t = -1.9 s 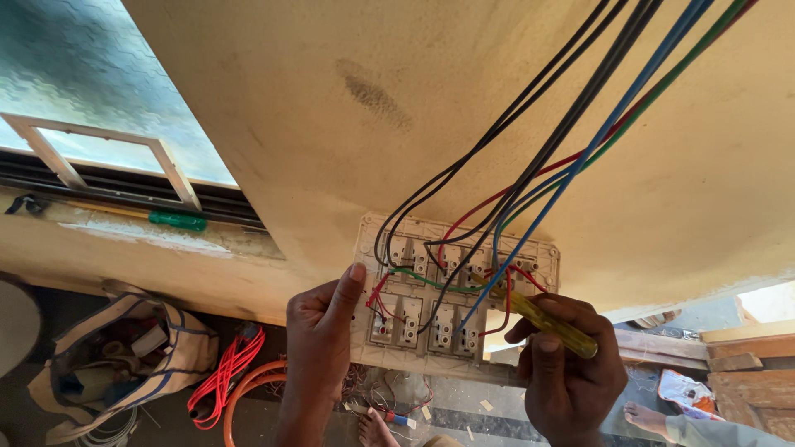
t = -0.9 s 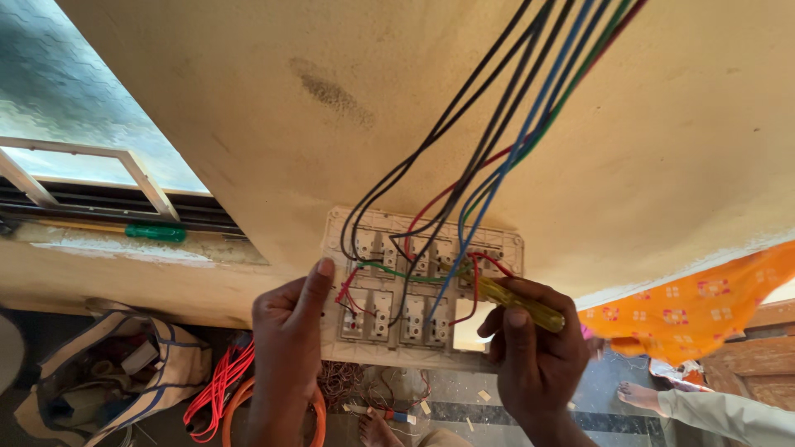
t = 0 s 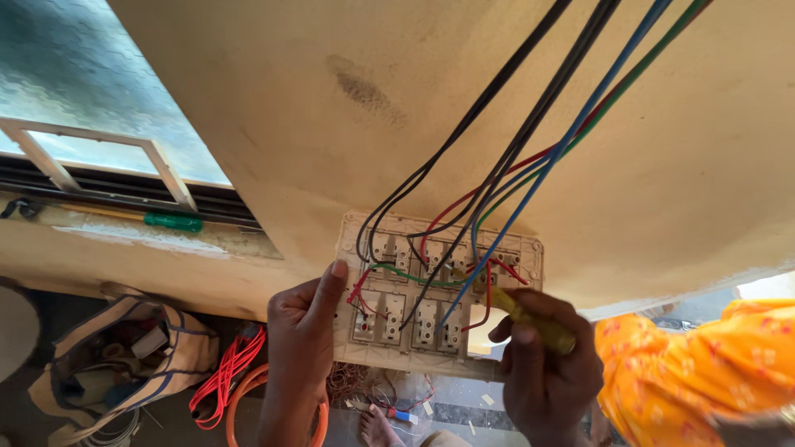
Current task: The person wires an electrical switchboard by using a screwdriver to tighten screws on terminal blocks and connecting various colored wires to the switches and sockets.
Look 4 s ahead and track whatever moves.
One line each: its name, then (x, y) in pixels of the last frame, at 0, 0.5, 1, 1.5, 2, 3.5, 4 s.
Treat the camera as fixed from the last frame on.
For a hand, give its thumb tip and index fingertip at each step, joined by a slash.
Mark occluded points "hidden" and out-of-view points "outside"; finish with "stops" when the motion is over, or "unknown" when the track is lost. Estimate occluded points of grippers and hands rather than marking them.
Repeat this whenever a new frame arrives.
yellow screwdriver: (523, 317) (565, 320) (573, 314) (573, 309) stops
right hand: (525, 322)/(528, 299) (600, 332)/(590, 311) (601, 330)/(609, 315) (595, 329)/(607, 308) (593, 326)/(600, 308) stops

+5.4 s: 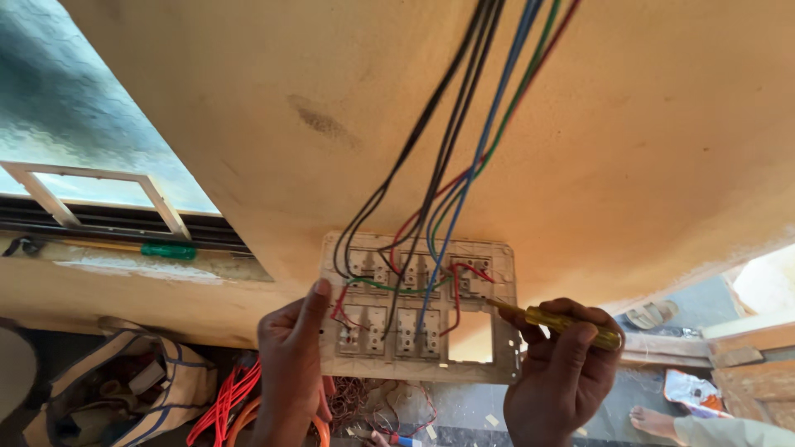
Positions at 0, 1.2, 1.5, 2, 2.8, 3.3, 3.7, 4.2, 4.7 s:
yellow screwdriver: (555, 322) (544, 294) (548, 300) (552, 301) (555, 299) (549, 308) (558, 309) (564, 276) (554, 253)
left hand: (315, 283)/(338, 316) (312, 289)/(335, 319) (317, 288)/(348, 307) (316, 289)/(348, 305) (303, 295)/(329, 336) (302, 291)/(327, 326) (308, 293)/(332, 308) (324, 283)/(347, 305) (323, 289)/(349, 315)
right hand: (589, 334)/(583, 310) (573, 298)/(569, 288) (581, 302)/(572, 295) (585, 307)/(576, 300) (603, 305)/(584, 296) (594, 310)/(577, 302) (613, 305)/(588, 294) (617, 277)/(594, 264) (599, 247)/(578, 239)

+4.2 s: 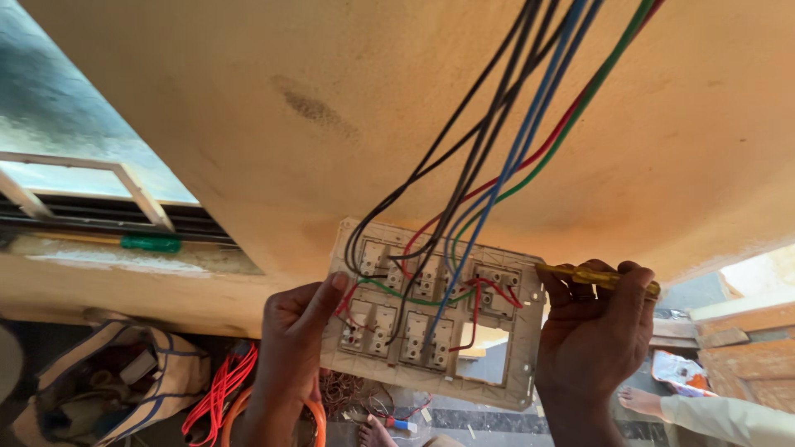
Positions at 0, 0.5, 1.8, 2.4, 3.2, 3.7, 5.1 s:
yellow screwdriver: (591, 276) (583, 252) (579, 255) (579, 253) (569, 254) stops
left hand: (336, 280)/(359, 302) (335, 286)/(362, 313) (333, 284)/(356, 317) (335, 281)/(366, 308) (326, 284)/(348, 330) (326, 283)/(355, 323) (333, 284)/(360, 312)
right hand: (651, 278)/(625, 263) (635, 247)/(610, 237) (627, 249)/(605, 244) (629, 248)/(606, 238) (620, 246)/(598, 234) (619, 247)/(596, 238) (616, 240)/(594, 231)

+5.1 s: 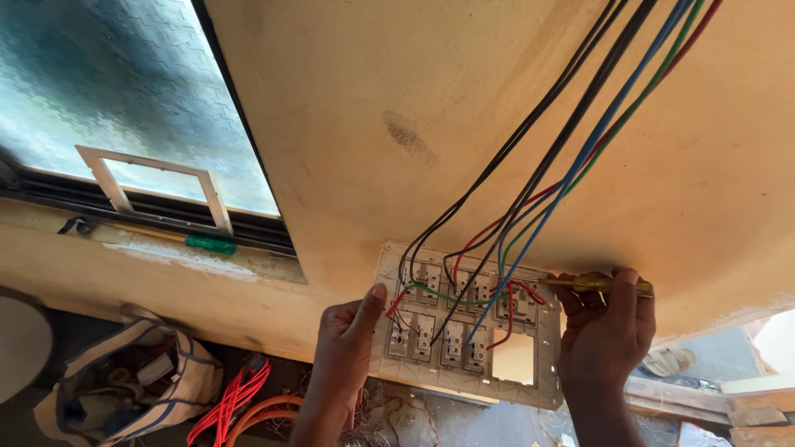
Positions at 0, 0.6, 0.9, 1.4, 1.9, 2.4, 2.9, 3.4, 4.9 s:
yellow screwdriver: (590, 283) (581, 273) (587, 278) (581, 279) (589, 280) (589, 287) (590, 282) (591, 279) (606, 296)
left hand: (376, 291)/(396, 320) (365, 284)/(353, 332) (374, 286)/(379, 325) (366, 289)/(388, 326) (370, 285)/(391, 321) (374, 287)/(393, 322) (371, 291)/(393, 322) (373, 288)/(395, 327) (371, 287)/(393, 319)
right hand: (635, 273)/(615, 265) (615, 261)/(602, 253) (637, 270)/(624, 263) (622, 271)/(602, 267) (631, 274)/(610, 270) (632, 277)/(609, 270) (633, 273)/(610, 264) (630, 269)/(610, 263) (611, 281)/(659, 278)

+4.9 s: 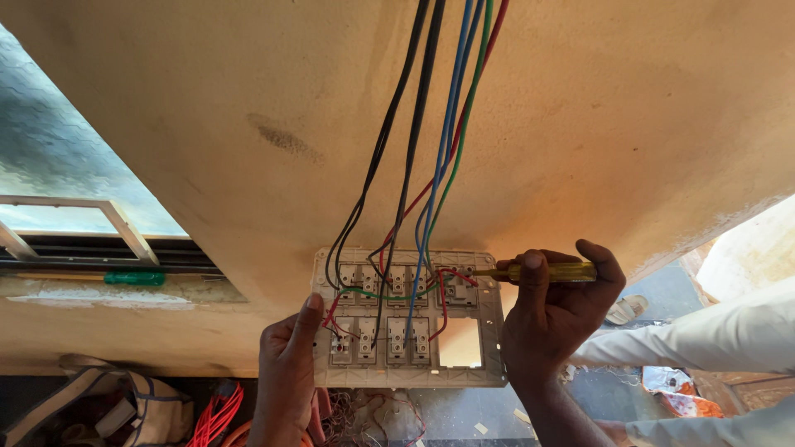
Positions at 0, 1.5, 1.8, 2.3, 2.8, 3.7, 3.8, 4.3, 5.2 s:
yellow screwdriver: (534, 272) (522, 272) (525, 269) (528, 266) (535, 271) (521, 273) (520, 275) (524, 283) (564, 309)
left hand: (310, 300)/(339, 327) (307, 304)/(337, 325) (311, 303)/(339, 332) (311, 302)/(343, 325) (317, 302)/(339, 334) (314, 310)/(344, 324) (314, 308)/(342, 328) (315, 314)/(345, 327) (303, 308)/(306, 352)
right hand: (536, 257)/(579, 246) (515, 262)/(563, 246) (518, 261)/(566, 244) (519, 257)/(564, 245) (524, 263)/(571, 253) (521, 263)/(555, 246) (520, 265)/(553, 248) (521, 270)/(555, 256) (559, 304)/(608, 303)

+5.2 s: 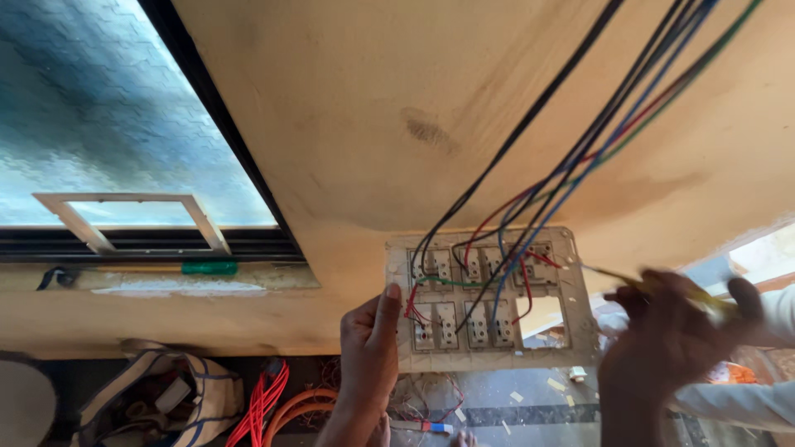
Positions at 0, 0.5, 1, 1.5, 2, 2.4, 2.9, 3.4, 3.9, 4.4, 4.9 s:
white wired switchboard panel: (487, 299) (490, 301) (495, 310) (490, 309) (496, 308) (492, 307) (492, 309) (487, 345) (505, 349) (466, 330) (452, 301)
yellow screwdriver: (665, 291) (548, 363) (526, 339) (516, 330) (522, 319) (526, 326) (593, 337) (591, 398) (633, 346) (607, 354) (580, 363)
left hand: (390, 291)/(396, 333) (397, 291)/(398, 335) (404, 302)/(406, 344) (404, 302)/(408, 343) (408, 299)/(414, 340) (404, 303)/(410, 344) (409, 314)/(408, 355) (428, 382)/(429, 393) (399, 350)/(416, 379) (375, 306)/(396, 316) (414, 344)/(438, 340)
right hand: (661, 286)/(715, 285) (544, 367)/(596, 360) (503, 332)/(534, 340) (496, 321)/(515, 323) (501, 312)/(530, 318) (508, 319)/(538, 321) (544, 325)/(576, 321) (599, 350)/(598, 338) (595, 336)/(588, 321) (500, 255)/(477, 256) (588, 327)/(548, 333)

